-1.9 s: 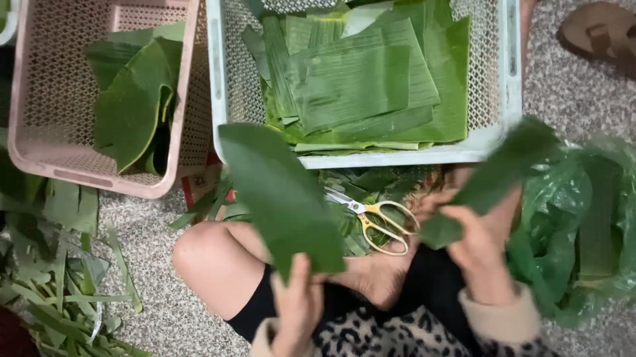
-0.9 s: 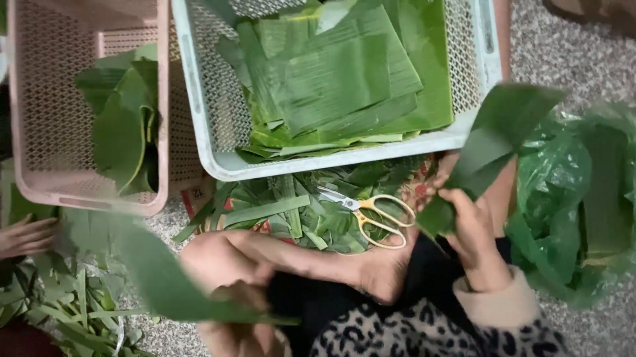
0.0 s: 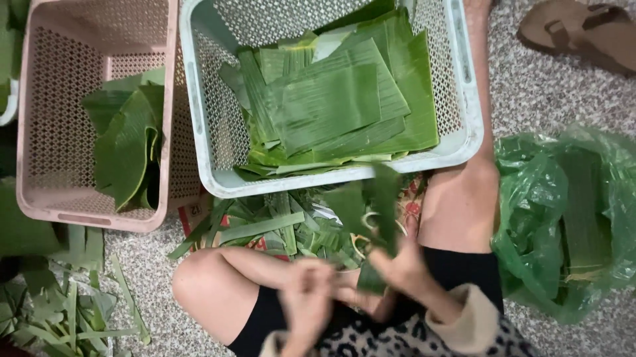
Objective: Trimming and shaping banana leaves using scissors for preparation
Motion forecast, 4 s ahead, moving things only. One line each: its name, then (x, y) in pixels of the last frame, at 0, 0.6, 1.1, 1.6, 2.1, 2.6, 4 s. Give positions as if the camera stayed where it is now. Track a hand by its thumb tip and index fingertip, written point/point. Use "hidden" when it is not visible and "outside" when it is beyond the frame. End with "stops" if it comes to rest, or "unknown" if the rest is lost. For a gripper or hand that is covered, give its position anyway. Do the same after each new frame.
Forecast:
bunch of banana leaf strips: (383, 223) (451, 185) (427, 166) (377, 184) (374, 205) (436, 190) (382, 212)
small rectangular banana leaf: (330, 105) (330, 105) (331, 103) (332, 216) (309, 244) (225, 267) (321, 247)
left hand: (328, 276)/(326, 269) (336, 229)/(337, 213) (349, 120)/(349, 101) (316, 269)/(331, 256) (295, 263)/(302, 238) (218, 277)/(219, 255) (329, 280)/(331, 269)
right hand: (374, 252)/(373, 233) (393, 230)/(385, 251) (398, 204)/(388, 200) (397, 209)/(362, 211) (354, 259)/(351, 240) (396, 227)/(400, 218) (356, 273)/(353, 255)

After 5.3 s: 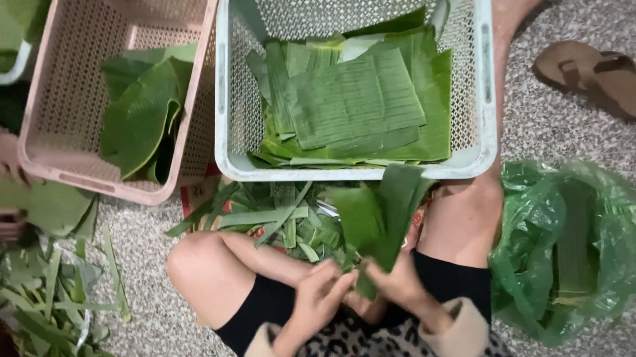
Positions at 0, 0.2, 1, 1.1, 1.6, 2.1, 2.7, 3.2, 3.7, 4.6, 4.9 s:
bunch of banana leaf strips: (396, 218) (495, 199) (453, 186) (447, 186) (442, 184) (442, 190) (442, 199) (435, 197) (510, 202) (422, 205) (431, 207)
large ribbed banana leaf: (356, 101) (356, 101) (357, 102) (360, 103) (289, 174) (341, 248) (327, 193) (325, 200) (270, 211) (325, 203) (320, 209)
left hand: (353, 279)/(347, 288) (279, 257)/(279, 267) (310, 116)/(287, 118) (308, 115)/(286, 118) (260, 171)/(267, 132) (249, 235)/(247, 213) (324, 298)/(342, 298) (356, 268)/(357, 269) (283, 256)/(285, 248) (329, 264)/(319, 236) (333, 268)/(328, 250)
right hand: (370, 264)/(369, 251) (451, 214)/(465, 197) (401, 217)/(395, 208) (399, 219)/(392, 210) (400, 214)/(390, 206) (416, 288)/(404, 272) (388, 244)/(385, 229) (376, 257)/(375, 234) (441, 245)/(447, 220) (378, 257)/(380, 235) (379, 255)/(379, 246)

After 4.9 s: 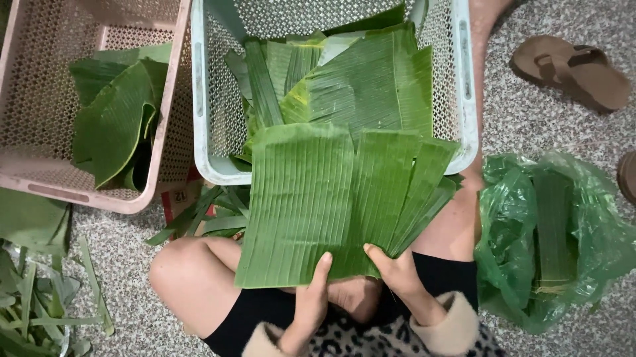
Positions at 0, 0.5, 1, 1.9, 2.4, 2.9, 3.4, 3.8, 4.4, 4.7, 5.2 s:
bunch of banana leaf strips: (419, 198) (543, 181) (395, 216) (433, 195) (415, 191) (442, 197) (507, 176) (414, 186) (455, 180) (404, 199) (380, 220)
large ribbed banana leaf: (310, 204) (268, 209) (319, 204) (298, 199) (347, 202) (353, 196) (285, 196) (365, 199) (289, 224) (301, 219) (359, 216)
left hand: (325, 262)/(320, 245) (273, 259)/(264, 236) (338, 265)/(331, 248) (305, 264)/(302, 239) (331, 270)/(319, 243) (312, 264)/(321, 246) (267, 256)/(271, 232) (338, 256)/(346, 246) (271, 250)/(279, 273) (311, 274)/(319, 279) (347, 266)/(341, 274)
right hand: (370, 248)/(370, 239) (471, 214)/(473, 206) (366, 252)/(361, 231) (418, 275)/(393, 222) (369, 247)/(368, 230) (373, 245)/(380, 232) (442, 215)/(451, 187) (374, 241)/(371, 220) (400, 232)/(417, 200) (390, 232)/(371, 235) (362, 263)/(357, 241)

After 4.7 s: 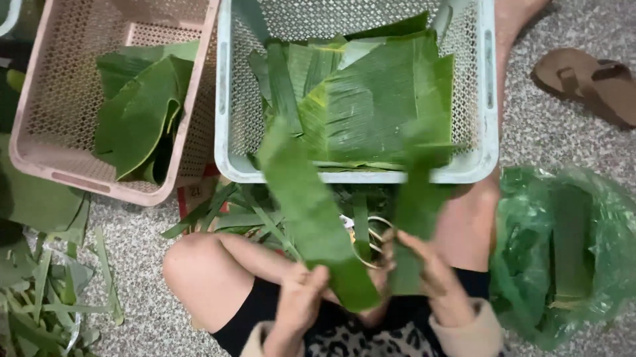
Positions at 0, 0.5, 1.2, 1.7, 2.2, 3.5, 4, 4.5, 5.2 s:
yellow-handled scissors: (364, 235) (364, 235) (364, 235) (364, 235) (364, 235) (362, 274) (376, 233) stops
bunch of banana leaf strips: (419, 203) (394, 223) (386, 218) (428, 220) (320, 255) (302, 295) (298, 246) (578, 231) (554, 246)
large ribbed banana leaf: (316, 218) (372, 218) hidden hidden hidden hidden hidden hidden hidden
left hand: (323, 273)/(331, 279) (358, 267)/(353, 275) (375, 275)/(379, 252) (326, 254)/(350, 234) (321, 240)/(329, 236) (320, 276)/(323, 278) (276, 222)/(285, 210) (343, 140)/(322, 119) (342, 138)/(351, 107)
right hand: (404, 236)/(384, 237) (373, 266)/(369, 243) (393, 254)/(365, 248) (344, 280)/(344, 270) (335, 316)/(408, 232) (373, 297)/(379, 290) (350, 284)/(350, 237) (574, 255)/(594, 242) (527, 261)/(524, 240)

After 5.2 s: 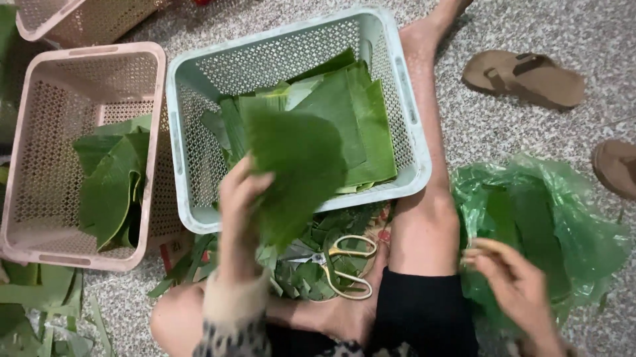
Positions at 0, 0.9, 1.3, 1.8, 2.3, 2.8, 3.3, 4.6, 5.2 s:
curved glossy banana leaf: (293, 171) (304, 238) (315, 247) (305, 246) (285, 246) (307, 246) (317, 250) (284, 262) (332, 261)
left hand: (270, 185)/(278, 153) (323, 297)/(338, 282) (323, 301)/(317, 276) (319, 295)/(315, 278) (289, 284)/(284, 268) (319, 290)/(320, 280) (305, 293)/(301, 274) (271, 302)/(268, 278) (305, 292)/(314, 291)
right hand: (480, 264)/(475, 243) (355, 274)/(349, 263) (364, 257)/(358, 251) (355, 281)/(356, 290) (383, 262)/(377, 261) (362, 263)/(356, 245) (357, 276)/(356, 272) (411, 236)/(406, 223) (348, 284)/(343, 276)

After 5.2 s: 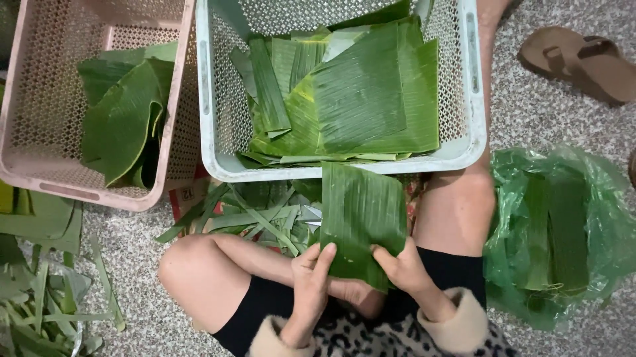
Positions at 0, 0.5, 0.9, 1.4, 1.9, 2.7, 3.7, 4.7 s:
curved glossy banana leaf: (363, 223) (368, 229) (378, 230) (388, 216) (461, 186) (416, 179) (409, 197) (458, 191)
dark angular banana leaf: (360, 91) (360, 91) (360, 91) (360, 91) (360, 91) (358, 83) (316, 206) (290, 214)
left hand: (333, 249)/(342, 250) (347, 259)/(347, 272) (355, 261)/(359, 262) (371, 263)/(368, 269) (401, 180)/(402, 174) (356, 117)/(359, 117) (273, 259)/(326, 252) (292, 246)/(274, 222)
right hand: (375, 248)/(370, 240) (398, 231)/(386, 212) (377, 252)/(369, 242) (374, 248)/(358, 226) (420, 206)/(420, 198) (391, 195)/(384, 189) (366, 227)/(368, 223) (425, 208)/(421, 196)

